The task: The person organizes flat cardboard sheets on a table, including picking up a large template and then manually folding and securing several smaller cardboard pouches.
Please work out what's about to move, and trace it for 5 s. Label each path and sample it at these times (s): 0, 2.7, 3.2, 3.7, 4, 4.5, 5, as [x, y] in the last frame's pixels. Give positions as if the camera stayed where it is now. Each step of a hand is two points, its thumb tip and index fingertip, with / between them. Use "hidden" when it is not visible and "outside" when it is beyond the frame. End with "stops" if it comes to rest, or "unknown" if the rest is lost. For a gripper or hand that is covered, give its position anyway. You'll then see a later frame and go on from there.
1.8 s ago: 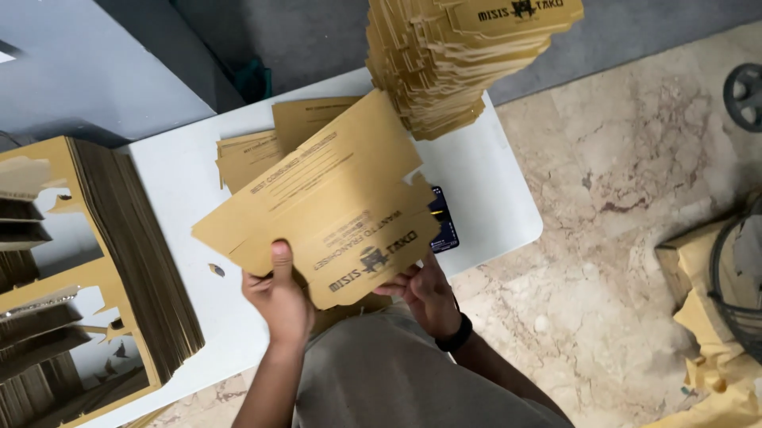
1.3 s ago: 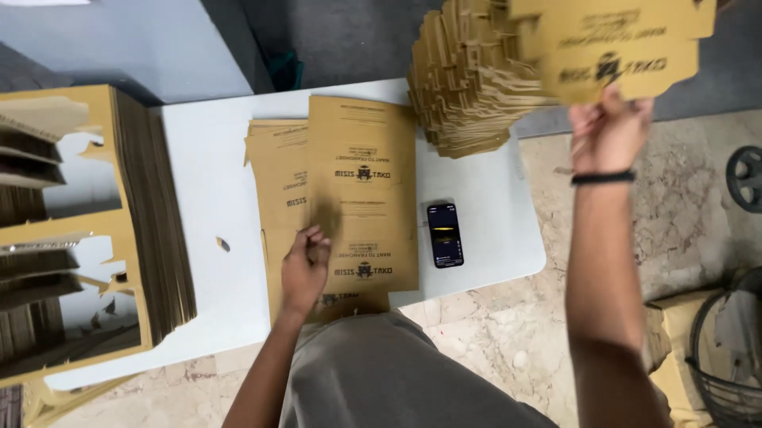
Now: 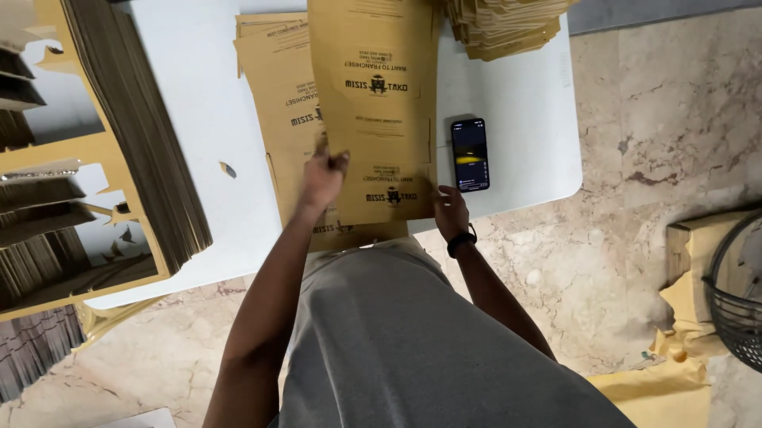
rectangular printed cardboard sheet: hidden hidden [118, 331] [153, 319] [201, 280] [308, 144] [371, 201]
bunch of printed cardboard blanks: hidden [317, 86] [327, 75] [366, 59] [451, 50] [437, 90] [424, 127]
right hand: [432, 191]/[439, 190] [358, 97]/[364, 91] [364, 93]/[364, 87] [392, 85]/[370, 66] [450, 70]/[427, 44] unknown

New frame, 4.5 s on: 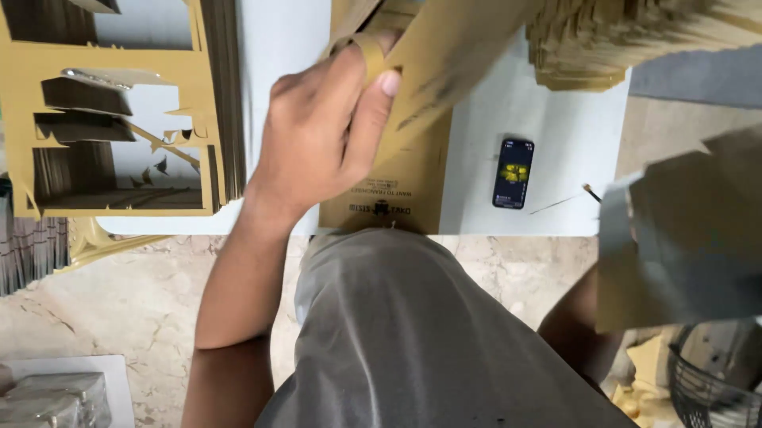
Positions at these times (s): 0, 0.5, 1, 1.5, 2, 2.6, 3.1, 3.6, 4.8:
rectangular printed cardboard sheet: [441, 65] [398, 182] hidden hidden hidden hidden hidden hidden hidden
bunch of printed cardboard blanks: [505, 84] [482, 117] [460, 147] [337, 146] [315, 161] [384, 99] outside hidden hidden
small notched cardboard pouch blank: hidden hidden hidden hidden hidden hidden [363, 149] [354, 146] [348, 136]
left hand: [379, 78]/[369, 73] [359, 173]/[347, 158] [294, 153]/[312, 129] [290, 156]/[286, 146] [260, 180]/[254, 178] [334, 153]/[327, 149] [334, 164]/[290, 146] [310, 161]/[294, 155] [397, 180]/[398, 149]

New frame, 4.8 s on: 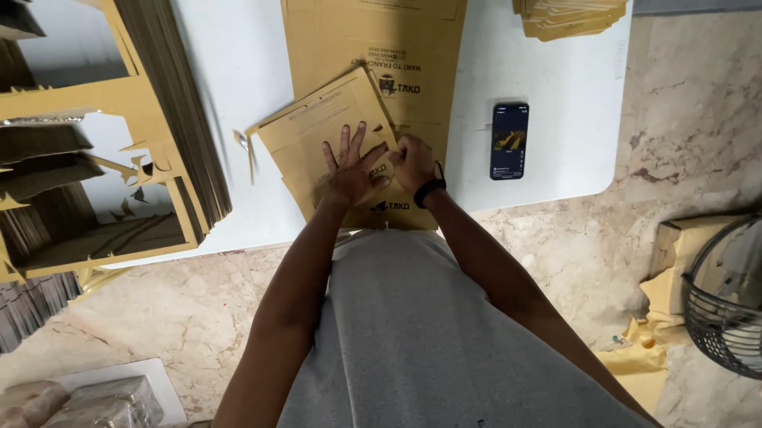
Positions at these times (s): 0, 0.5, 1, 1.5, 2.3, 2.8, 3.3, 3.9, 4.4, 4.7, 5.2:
small notched cardboard pouch blank: [331, 140] [340, 141] [351, 147] [348, 140] [348, 142] [336, 147] [292, 153] stops
thin cardboard offcut strip: hidden hidden hidden hidden hidden hidden [369, 138] [439, 139] [470, 131] [374, 118] [299, 124]
left hand: [389, 180]/[386, 146] [373, 169]/[377, 141] [316, 187]/[306, 190] [311, 182]/[302, 187] [310, 191]/[299, 193] [300, 197]/[288, 201] [188, 174]/[128, 166] [167, 164]/[103, 122] [1, 199]/outside outside outside
right hand: [391, 151]/[401, 153] [401, 166]/[407, 150] [340, 183]/[329, 166] [327, 203]/[309, 178] [324, 197]/[313, 176] [323, 200]/[316, 182] [362, 203]/[372, 178] [418, 184]/[436, 190] [442, 179]/[462, 183] [372, 179]/[385, 157] [299, 199]/[296, 161]

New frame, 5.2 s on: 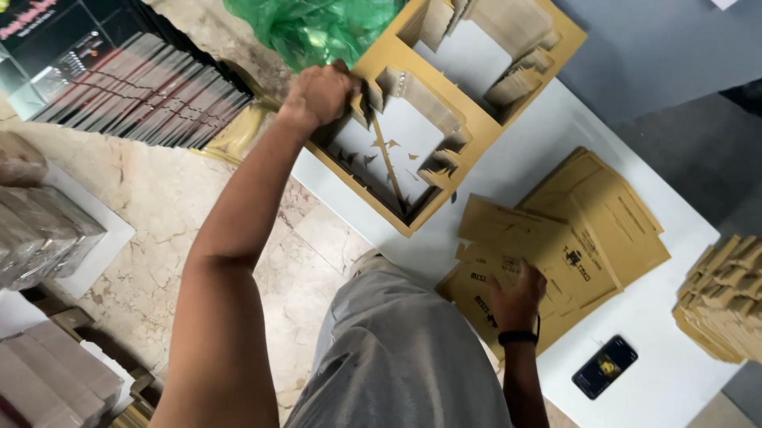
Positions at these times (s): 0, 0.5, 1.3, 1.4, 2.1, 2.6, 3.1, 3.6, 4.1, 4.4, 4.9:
thin cardboard offcut strip: [554, 244] hidden hidden hidden hidden hidden [584, 310] [641, 343] hidden hidden hidden
large cut-out cardboard template frame: hidden hidden hidden hidden hidden hidden hidden hidden [739, 388] [649, 209] [517, 60]
left hand: [336, 93]/[355, 98] [340, 86]/[342, 99] [337, 99]/[341, 100] [335, 99]/[358, 85] [340, 111]/[332, 100] [365, 112]/[359, 92] [473, 217]/[475, 207] [502, 251]/[508, 241] [692, 363]/[696, 362] [622, 242]/[607, 246] [445, 71]/[453, 86]
right hand: [492, 277]/[519, 257] [440, 188]/[452, 176] [443, 182]/[449, 178] [443, 182]/[450, 179] [436, 180]/[454, 176] [535, 273]/[544, 270] [529, 312]/[560, 324] [604, 359]/[609, 360] [696, 400]/[719, 399] [726, 417]/outside [530, 235]/[542, 211]

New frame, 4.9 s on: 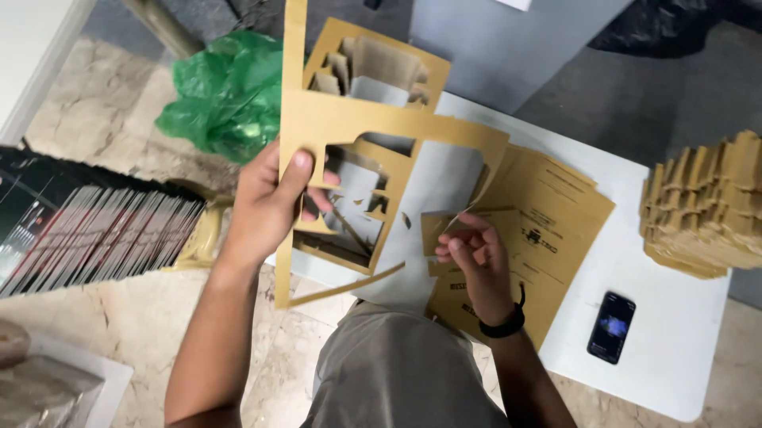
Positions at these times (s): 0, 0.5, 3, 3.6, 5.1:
large cut-out cardboard template frame: [357, 121] [344, 104] [359, 144] [354, 141] [359, 145]
left hand: [302, 150]/[321, 155] [282, 120]/[299, 127] [309, 136]/[307, 125] [274, 183]/[247, 183] [243, 233]/[262, 207]
right hand: [454, 242]/[460, 217] [466, 221]/[463, 220] [348, 253]/[325, 247] [351, 260]/[339, 257] [353, 256]/[339, 256]

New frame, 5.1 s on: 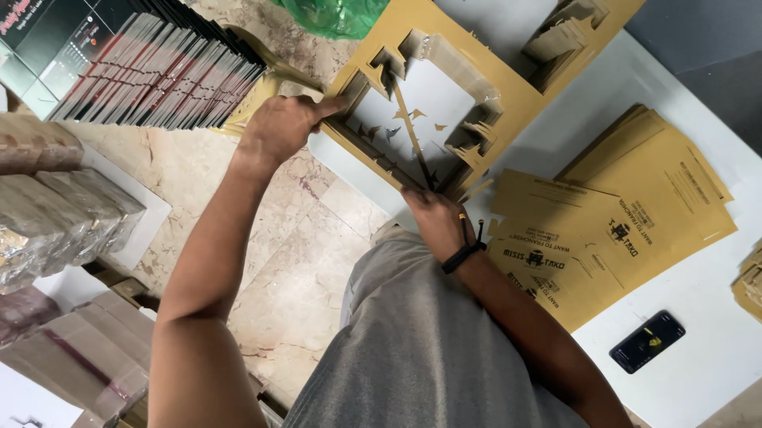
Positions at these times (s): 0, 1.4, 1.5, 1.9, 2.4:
large cut-out cardboard template frame: [482, 65] [466, 36] [465, 29] [472, 51] [464, 43]
left hand: [312, 134]/[340, 109] [300, 126]/[299, 137] [301, 130]/[297, 140] [306, 134]/[310, 131] [339, 162]/[346, 104]
right hand: [422, 197]/[407, 192] [492, 71]/[507, 52] [498, 65]/[513, 45] [508, 88]/[526, 69] [496, 94]/[513, 72]

